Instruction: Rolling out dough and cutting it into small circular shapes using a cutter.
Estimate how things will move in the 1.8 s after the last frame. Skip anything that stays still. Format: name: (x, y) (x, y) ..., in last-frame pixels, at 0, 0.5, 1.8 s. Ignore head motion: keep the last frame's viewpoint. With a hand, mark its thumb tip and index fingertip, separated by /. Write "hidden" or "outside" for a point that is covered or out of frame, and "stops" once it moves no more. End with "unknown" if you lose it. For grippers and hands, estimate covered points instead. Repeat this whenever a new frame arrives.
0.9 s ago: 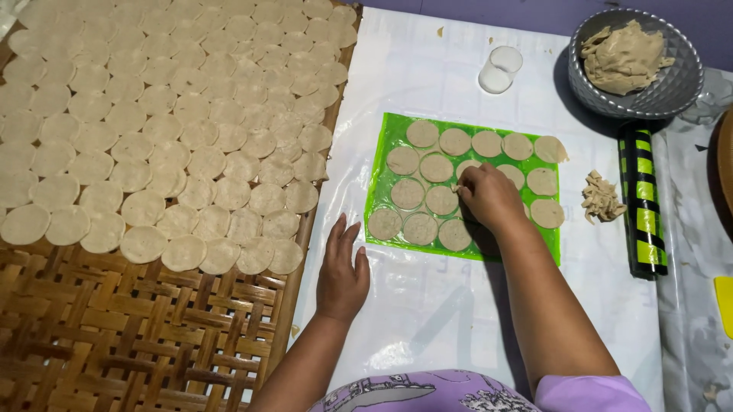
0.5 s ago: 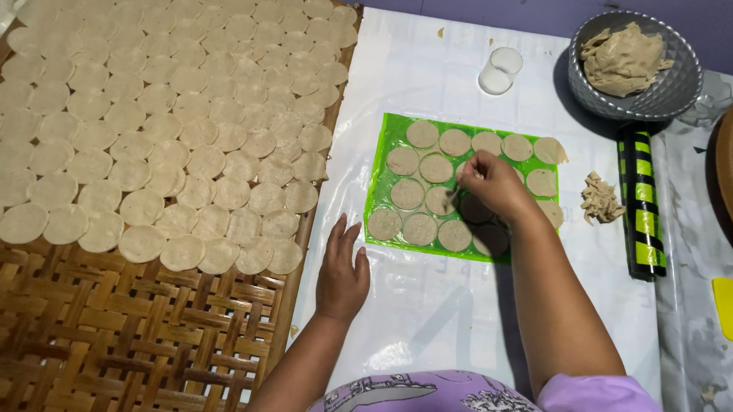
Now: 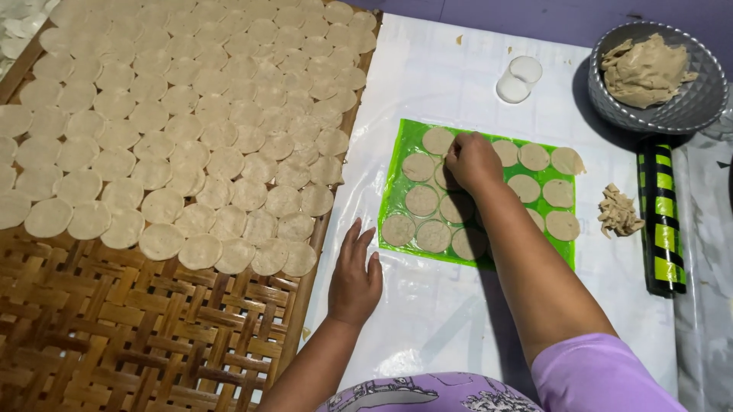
thin beige dough trimmings: (447, 164) (442, 188) hidden
flat beige dough circle: (418, 167) (417, 180) (411, 180)
right hand: (452, 152)/(457, 151) (450, 184)/(445, 184) (430, 188)/(424, 179)

